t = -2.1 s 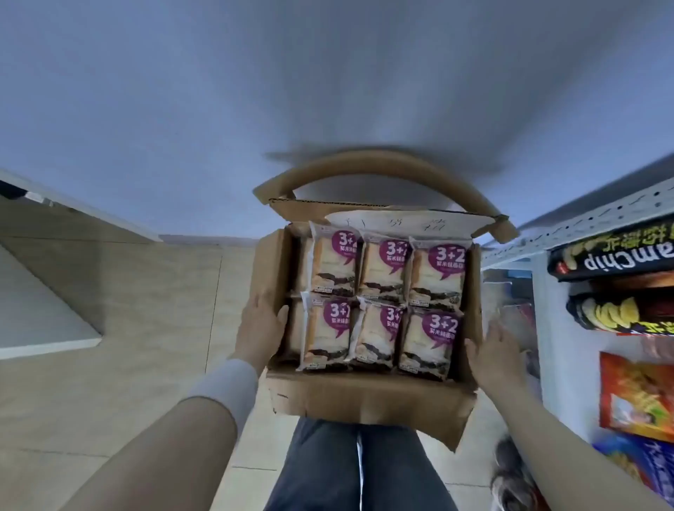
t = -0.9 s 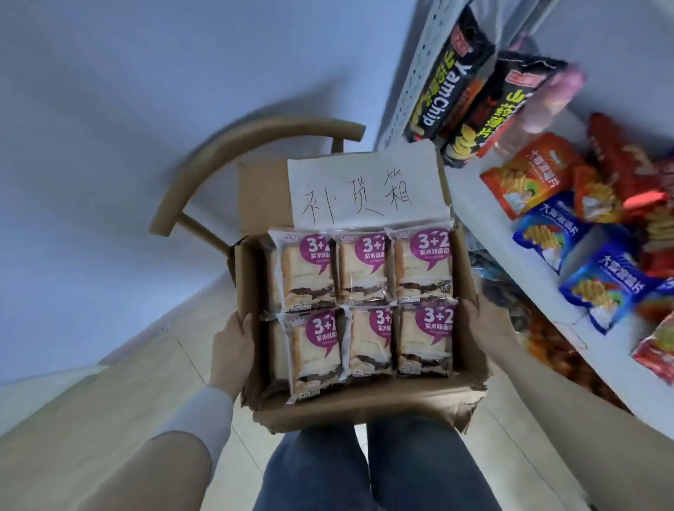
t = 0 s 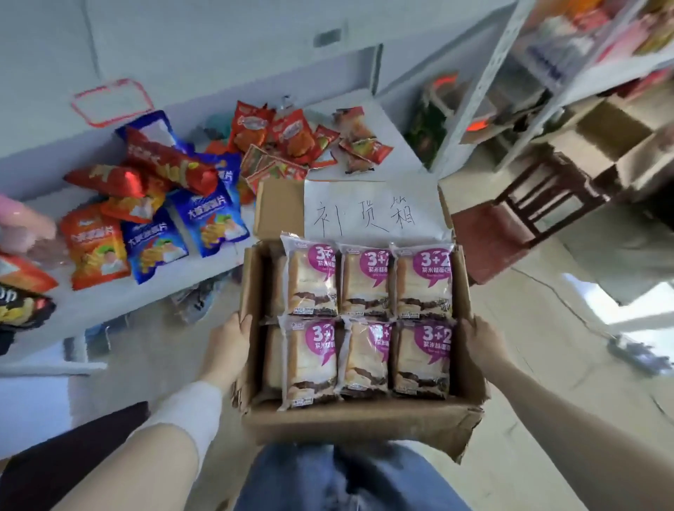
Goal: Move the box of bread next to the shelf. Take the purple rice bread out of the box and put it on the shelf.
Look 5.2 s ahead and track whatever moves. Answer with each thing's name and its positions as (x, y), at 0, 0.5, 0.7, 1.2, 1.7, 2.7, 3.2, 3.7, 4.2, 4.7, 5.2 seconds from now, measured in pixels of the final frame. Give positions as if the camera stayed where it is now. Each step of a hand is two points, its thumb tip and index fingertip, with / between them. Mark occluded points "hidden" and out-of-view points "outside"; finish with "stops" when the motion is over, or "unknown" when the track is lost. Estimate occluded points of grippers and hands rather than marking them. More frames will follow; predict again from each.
cardboard box with paper label: (360, 327) (500, 246) (531, 219) (528, 212) (512, 220) stops
purple rice bread pack: (312, 277) (312, 277) (312, 277) (312, 277) (312, 277) (506, 199) (508, 182) (537, 117) outside outside outside
purple rice bread pack: (365, 281) (365, 281) (365, 281) (365, 281) (365, 281) (512, 238) (530, 215) (593, 149) outside outside outside
left hand: (246, 315)/(242, 320) (426, 177)/(415, 188) (470, 151)/(459, 154) (491, 156)/(482, 164) (482, 172)/(473, 176) (527, 185)/(516, 179) (522, 166)/(520, 158) (558, 87)/(554, 84) outside outside outside
right hand: (465, 320)/(463, 332) (606, 292)/(595, 303) (625, 278)/(613, 288) (585, 260)/(579, 269) (555, 265)/(550, 273) (520, 216)/(536, 230) (532, 202)/(542, 216) (575, 172)/(573, 171) (538, 42)/(531, 41) outside outside

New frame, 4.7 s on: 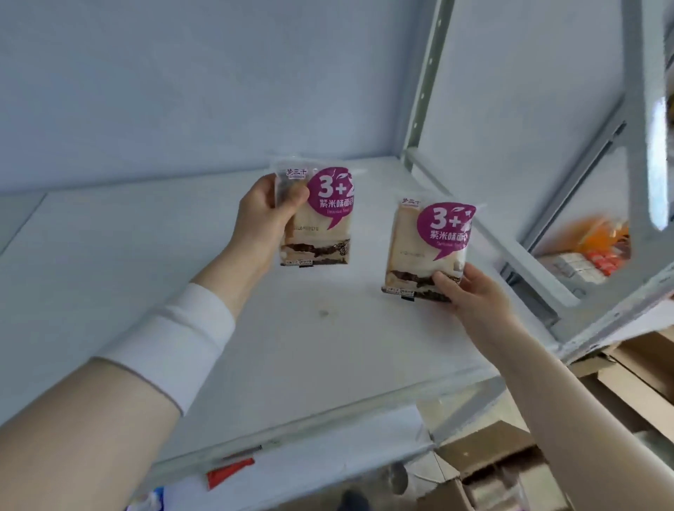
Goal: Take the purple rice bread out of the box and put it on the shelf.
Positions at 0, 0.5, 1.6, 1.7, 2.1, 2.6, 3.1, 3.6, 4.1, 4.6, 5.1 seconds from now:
purple rice bread pack: (317, 214) (317, 153) (323, 135) stops
purple rice bread pack: (428, 250) (378, 144) (372, 122) stops
purple rice bread pack: outside outside outside outside outside outside outside (413, 497) (428, 494) (461, 430) (351, 312)
purple rice bread pack: outside outside outside outside outside outside outside outside outside outside (556, 445)
left hand: (305, 180)/(300, 179) (313, 129)/(304, 127) (314, 134)/(285, 122) (326, 163)/(308, 134) (352, 255)/(339, 221) outside outside outside/(499, 480) outside/(509, 490) (584, 505)/(546, 465) (399, 396)/(375, 378)
right hand: (433, 274)/(429, 263) (380, 160)/(376, 154) (379, 163)/(398, 140) (379, 179)/(390, 153) (419, 265)/(436, 234) outside outside outside outside outside outside

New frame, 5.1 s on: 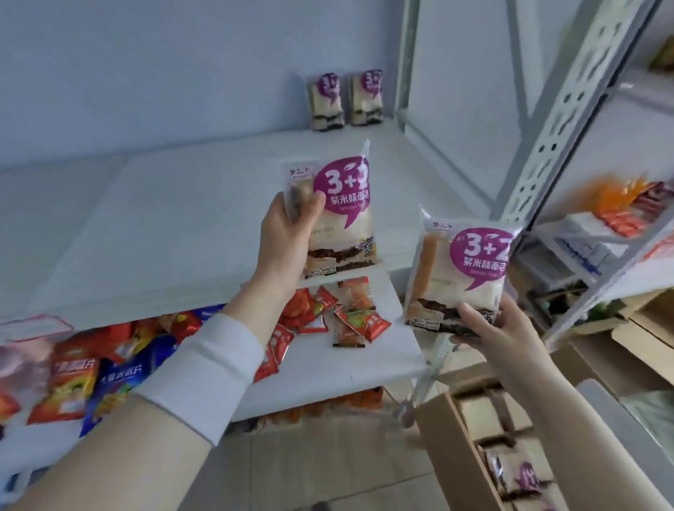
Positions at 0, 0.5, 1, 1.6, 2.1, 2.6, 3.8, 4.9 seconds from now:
purple rice bread pack: (335, 216) (305, 140) (330, 91) (329, 103) (325, 90) stops
purple rice bread pack: (460, 276) (388, 151) (375, 101) (374, 104) (367, 85) stops
purple rice bread pack: (516, 469) (516, 469) (516, 469) (516, 469) (516, 469) (516, 469) (514, 467) (536, 391)
purple rice bread pack: (537, 503) (537, 503) (537, 503) (537, 503) (537, 503) (537, 503) outside (596, 478)
left hand: (324, 191)/(318, 195) (303, 125)/(297, 129) (326, 85)/(313, 81) (326, 97)/(311, 96) (319, 102)/(300, 92) (387, 193)/(391, 178) (519, 463)/(507, 438) (550, 377)/(529, 366)
right hand: (459, 306)/(459, 289) (387, 172)/(390, 165) (375, 115)/(379, 108) (374, 120)/(385, 112) (369, 128)/(394, 98) (431, 214)/(437, 188) (525, 507)/outside (572, 486)/(582, 492)

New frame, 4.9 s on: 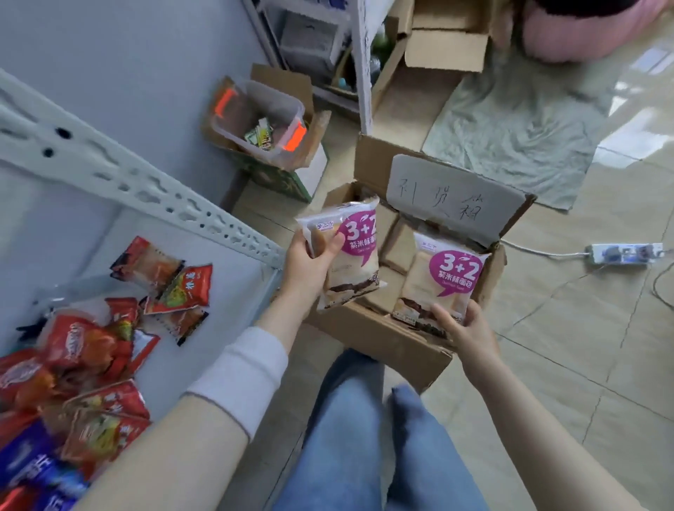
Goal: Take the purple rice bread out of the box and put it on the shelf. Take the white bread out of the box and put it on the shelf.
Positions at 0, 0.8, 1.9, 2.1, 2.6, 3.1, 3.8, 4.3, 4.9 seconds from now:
purple rice bread pack: (345, 253) hidden outside outside outside stops
purple rice bread pack: (440, 284) outside outside outside outside stops
right hand: (429, 305)/(439, 299) outside outside outside outside outside (491, 357)/(495, 331) (436, 277)/(471, 267) (442, 274)/(454, 282)

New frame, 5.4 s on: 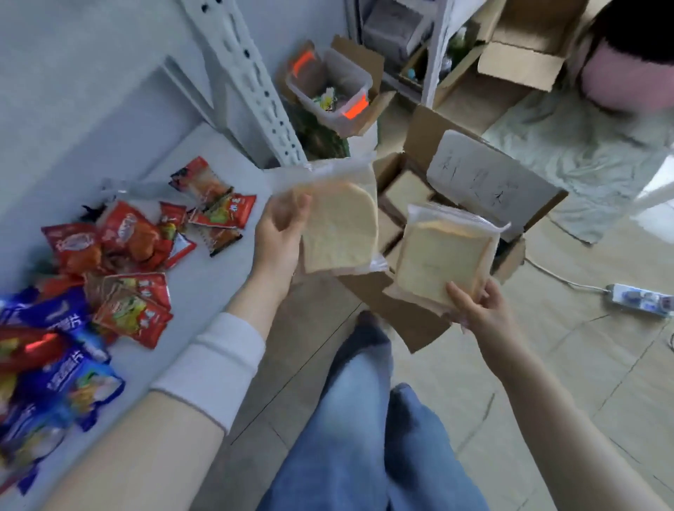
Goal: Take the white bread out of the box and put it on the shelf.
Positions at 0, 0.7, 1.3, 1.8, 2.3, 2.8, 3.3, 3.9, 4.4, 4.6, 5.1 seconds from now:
white bread in clear wrapper: (335, 221) outside outside outside outside outside stops
white bread in clear wrapper: (445, 260) outside outside outside outside outside stops
left hand: (309, 194)/(303, 187) outside outside outside outside outside outside (283, 239)/(264, 223) (388, 240)/(382, 228) (399, 214)/(393, 196) (410, 198)/(399, 174)
right hand: (446, 284)/(454, 274) outside outside outside outside outside outside (379, 254)/(410, 233) (439, 294)/(458, 296) (408, 263)/(421, 269) (366, 234)/(381, 248)

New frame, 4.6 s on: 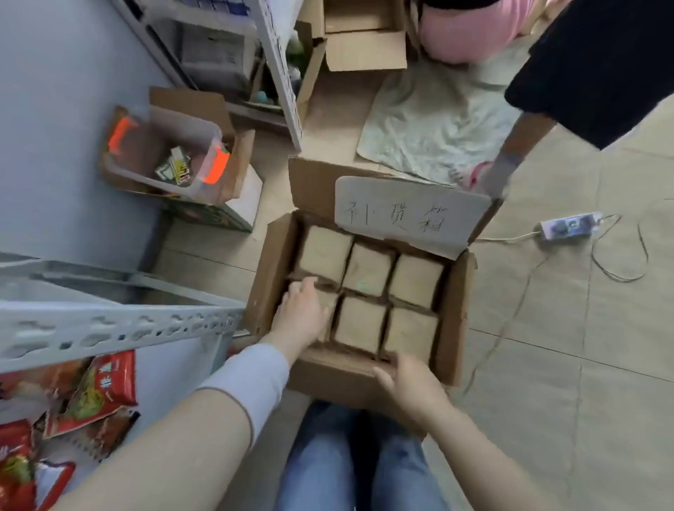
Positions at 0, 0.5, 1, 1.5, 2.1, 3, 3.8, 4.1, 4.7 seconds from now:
white bread in clear wrapper: (324, 253) (329, 251) (301, 277) hidden hidden hidden hidden hidden hidden
white bread in clear wrapper: (319, 311) (314, 313) (352, 336) outside hidden hidden hidden hidden hidden
left hand: (330, 304)/(311, 280) (331, 258)/(304, 234) (294, 272)/(278, 266) unknown
right hand: (371, 365)/(387, 354) (301, 323)/(325, 323) (353, 345)/(371, 348) outside unknown

